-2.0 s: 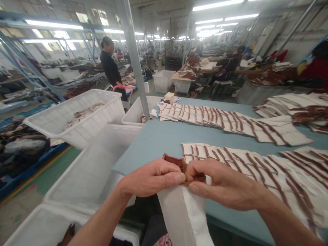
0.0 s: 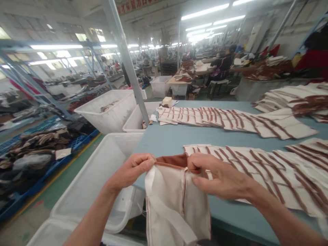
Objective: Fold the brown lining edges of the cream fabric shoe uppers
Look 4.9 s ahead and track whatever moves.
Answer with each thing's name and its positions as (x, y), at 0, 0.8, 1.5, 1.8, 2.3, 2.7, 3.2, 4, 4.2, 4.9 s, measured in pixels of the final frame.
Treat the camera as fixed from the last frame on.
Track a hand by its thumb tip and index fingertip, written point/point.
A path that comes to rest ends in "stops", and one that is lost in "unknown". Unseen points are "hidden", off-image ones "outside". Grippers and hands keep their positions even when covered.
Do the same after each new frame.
cream shoe upper with brown lining: (177, 202) (181, 221) (178, 222) (181, 221) (178, 216) (175, 214) (172, 210) (200, 217) (209, 218) (214, 220)
long white fabric strip: (165, 210) (148, 224) hidden hidden hidden hidden hidden hidden hidden hidden
left hand: (156, 161)/(148, 173) (182, 190)/(175, 195) (181, 191)/(182, 204) (187, 193)/(181, 204) (184, 194)/(179, 199) (178, 192)/(172, 201) (164, 184)/(169, 188) (186, 196)/(195, 188) (190, 199)/(202, 186) (206, 190)/(201, 200)
right hand: (200, 179)/(203, 179) (199, 192)/(200, 194) (191, 195)/(191, 193) (190, 192)/(193, 198) (189, 188)/(189, 189) (182, 185)/(180, 186) (178, 184)/(179, 189) (198, 195)/(203, 192) (200, 183)/(211, 190) (210, 188)/(217, 201)

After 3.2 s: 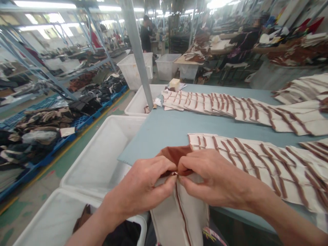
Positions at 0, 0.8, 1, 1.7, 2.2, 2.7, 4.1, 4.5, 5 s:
cream shoe upper with brown lining: (179, 205) (218, 222) (229, 224) (234, 226) (216, 221) (209, 234) (219, 243) (212, 235) (206, 224)
left hand: (171, 175)/(176, 180) (201, 196)/(211, 186) (203, 197)/(220, 184) (227, 191)/(217, 199) (198, 193)/(181, 209) (186, 212)/(183, 196) (220, 213)/(202, 219) (196, 198)/(192, 208) (180, 182)/(184, 195)
right hand: (186, 176)/(187, 182) (216, 196)/(221, 192) (222, 183)/(231, 190) (230, 188)/(238, 204) (232, 186)/(232, 188) (209, 217)/(217, 212) (205, 203)/(216, 203) (199, 194)/(207, 199) (199, 187)/(205, 192)

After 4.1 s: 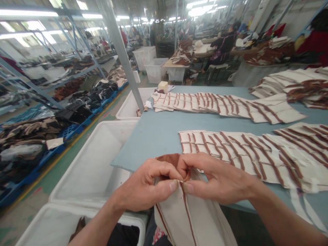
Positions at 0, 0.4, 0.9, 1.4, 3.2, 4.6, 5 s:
cream shoe upper with brown lining: (190, 212) (187, 209) (185, 203) (199, 191) (151, 190) (185, 192) (187, 194)
left hand: (187, 186)/(179, 197) (175, 182)/(172, 191) (164, 172)/(166, 182) (178, 172)/(184, 171) (140, 174)/(124, 185) (170, 174)/(170, 178) (175, 171)/(172, 180)
right hand: (181, 185)/(191, 183) (178, 179)/(185, 182) (181, 174)/(185, 177) (187, 174)/(191, 173) unknown

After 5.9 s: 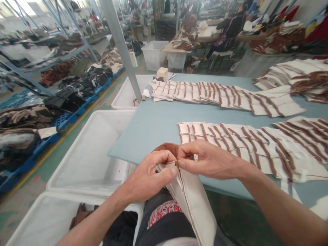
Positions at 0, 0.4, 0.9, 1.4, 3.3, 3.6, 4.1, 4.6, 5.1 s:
cream shoe upper with brown lining: (190, 193) (195, 197) (207, 203) (219, 199) hidden hidden hidden (252, 148) (235, 154)
short white fabric strip: hidden hidden hidden hidden (266, 144) (266, 144) (259, 136) (239, 135) (208, 155)
left hand: (175, 170)/(173, 175) (177, 175)/(175, 178) (185, 175)/(186, 186) (195, 171)/(201, 176) unknown
right hand: (178, 162)/(189, 168) (182, 164)/(190, 172) (196, 174)/(198, 178) (207, 172)/(207, 173) unknown

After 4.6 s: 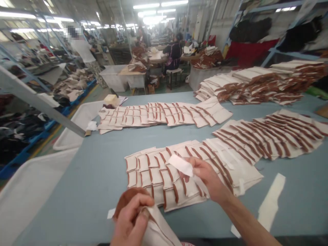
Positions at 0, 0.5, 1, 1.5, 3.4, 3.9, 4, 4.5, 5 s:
cream shoe upper with brown lining: (150, 224) outside outside outside outside outside outside outside outside
short white fabric strip: (180, 165) (147, 206) (136, 227) (139, 244) hidden hidden hidden (146, 229) outside
left hand: (147, 208)/(151, 209) outside/(106, 226) outside outside outside outside outside outside outside
right hand: (189, 170)/(190, 177) (107, 241)/outside outside outside unknown

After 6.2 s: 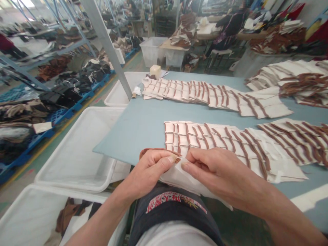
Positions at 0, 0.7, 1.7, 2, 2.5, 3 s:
cream shoe upper with brown lining: (177, 176) (182, 172) (176, 173) (174, 172) (185, 180) (186, 185)
short white fabric strip: (183, 171) (187, 165) (181, 173) (183, 168) (196, 182) (195, 187)
left hand: (175, 160)/(178, 177) (181, 158)/(185, 173) (168, 161)/(176, 168) (169, 158)/(182, 162) (172, 166)/(180, 169) (170, 167)/(174, 170)
right hand: (184, 162)/(198, 176) (188, 160)/(203, 173) (172, 157)/(176, 168) (186, 146)/(186, 153) (188, 165)/(198, 165) (182, 169)/(191, 171)

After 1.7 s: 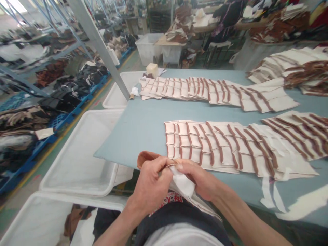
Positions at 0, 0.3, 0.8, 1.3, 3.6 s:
cream shoe upper with brown lining: (177, 183) (175, 184) (187, 196) (188, 200) (176, 209)
short white fabric strip: (183, 182) (185, 179) (199, 199) (199, 202) (180, 231)
left hand: (168, 170)/(177, 178) (169, 168)/(182, 172) (172, 179)/(181, 183) (170, 178)/(174, 182) (184, 209)/(158, 211)
right hand: (172, 165)/(177, 176) (186, 153)/(187, 161) (189, 177)/(200, 179) (183, 181)/(193, 183) (186, 197)/(189, 210)

